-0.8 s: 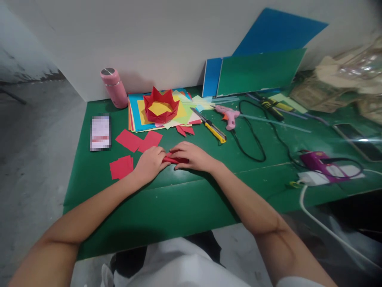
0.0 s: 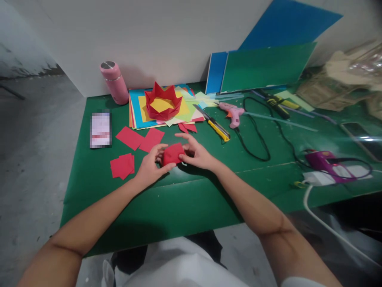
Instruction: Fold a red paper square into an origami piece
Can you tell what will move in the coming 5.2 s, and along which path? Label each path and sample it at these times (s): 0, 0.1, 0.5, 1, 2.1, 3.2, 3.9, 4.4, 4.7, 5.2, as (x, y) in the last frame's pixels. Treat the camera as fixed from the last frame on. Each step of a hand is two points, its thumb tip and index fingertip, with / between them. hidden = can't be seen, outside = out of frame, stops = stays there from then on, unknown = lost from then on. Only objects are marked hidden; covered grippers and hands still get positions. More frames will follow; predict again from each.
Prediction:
left hand: (174, 163)/(167, 147) (170, 161)/(166, 148) (164, 155)/(165, 151) (173, 158)/(172, 158) (170, 159)/(167, 155) (169, 157)/(171, 157) (168, 158)/(173, 159) (169, 159)/(172, 162) stops

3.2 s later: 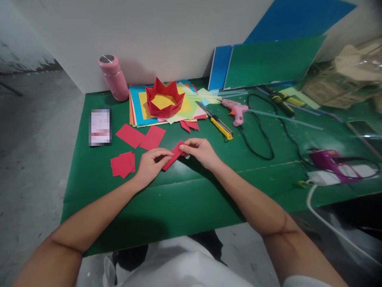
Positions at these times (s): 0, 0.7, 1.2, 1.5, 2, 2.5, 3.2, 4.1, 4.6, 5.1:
left hand: (170, 155)/(173, 155) (169, 156)/(175, 157) (170, 158)/(174, 161) (171, 159)/(173, 161) (170, 158)/(173, 161) (172, 157)/(174, 160) (172, 158)/(174, 160) (170, 152)/(170, 148) stops
right hand: (178, 147)/(181, 151) (176, 147)/(184, 151) (173, 148)/(183, 152) (174, 148)/(183, 152) (174, 150)/(183, 146) (176, 155)/(184, 149) (173, 162)/(181, 153) (176, 152)/(170, 147) (175, 154)/(172, 151) (176, 152)/(176, 154)

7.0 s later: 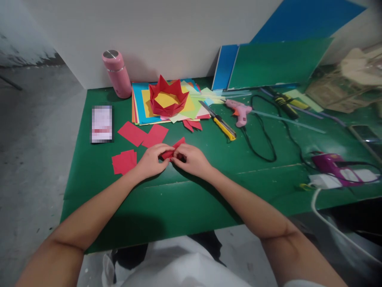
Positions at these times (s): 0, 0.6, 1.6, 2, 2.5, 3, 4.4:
red paper square: (174, 149) (174, 149) (174, 148) (174, 148) (176, 152) (178, 157) (186, 164)
left hand: (168, 157)/(176, 151) (169, 157)/(176, 150) (168, 156)/(175, 150) (168, 156)/(175, 150) (168, 157)/(177, 151) (170, 154)/(171, 150) (176, 162)/(176, 163)
right hand: (173, 158)/(177, 160) (172, 159)/(174, 160) (175, 162)/(170, 162) (175, 163)/(170, 162) (181, 162)/(181, 163) (182, 155)/(175, 148) (182, 150)/(177, 144)

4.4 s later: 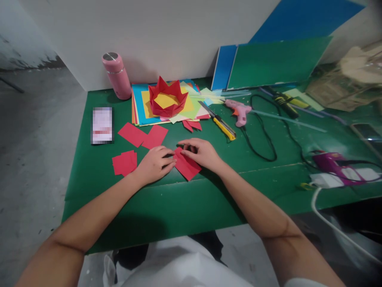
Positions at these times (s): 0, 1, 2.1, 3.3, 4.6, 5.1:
right hand: (182, 151)/(177, 144) (182, 154)/(179, 158) (186, 153)/(176, 154) (181, 154)/(183, 155) (180, 158)/(180, 158) (180, 158)/(180, 160)

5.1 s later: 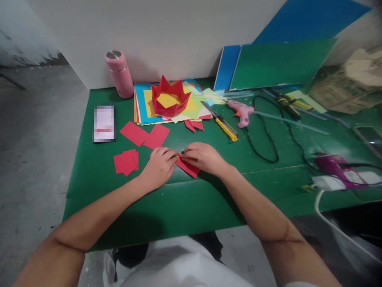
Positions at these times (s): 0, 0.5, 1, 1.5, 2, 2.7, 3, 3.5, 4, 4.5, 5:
red paper square: (187, 166) (187, 166) (187, 166) (188, 166) (189, 165) (187, 162) (184, 160) (182, 154) (181, 147) stops
left hand: (175, 162)/(180, 158) (175, 161)/(180, 159) (175, 161)/(181, 159) (176, 161)/(181, 157) (175, 162)/(180, 158) (175, 161)/(179, 157) (174, 161)/(178, 158) (173, 160)/(177, 158) (168, 157)/(174, 161) (170, 154)/(175, 156) (173, 157)/(179, 158)
right hand: (181, 158)/(182, 160) (182, 157)/(182, 159) (182, 157)/(182, 160) (184, 159)/(184, 161) (193, 159)/(197, 163) (183, 163)/(178, 155) (182, 162)/(179, 154) (182, 160)/(177, 156) (181, 163)/(177, 154) (182, 163)/(176, 155) (182, 158)/(179, 159)

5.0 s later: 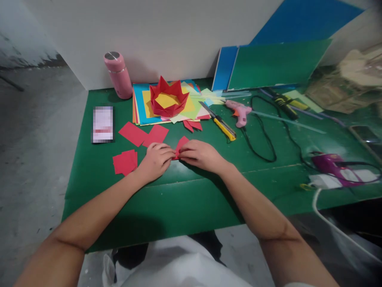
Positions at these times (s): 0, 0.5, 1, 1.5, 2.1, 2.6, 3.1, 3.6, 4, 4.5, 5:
left hand: (172, 157)/(178, 158) (176, 155)/(175, 156) (175, 155)/(175, 156) (176, 155)/(175, 157) (173, 160)/(176, 162) (173, 160)/(177, 161) (181, 170)/(182, 170) (180, 171)/(185, 168) (180, 168)/(184, 166) (181, 174)/(188, 164) (183, 176)/(189, 164)
right hand: (181, 158)/(178, 159) (180, 154)/(180, 156) (179, 154)/(179, 155) (178, 154)/(179, 155) (181, 153)/(181, 154) (187, 150)/(187, 152) (184, 150)/(181, 154) (186, 146)/(182, 142) (186, 147)/(181, 145) (183, 149)/(180, 142) (183, 149)/(181, 148)

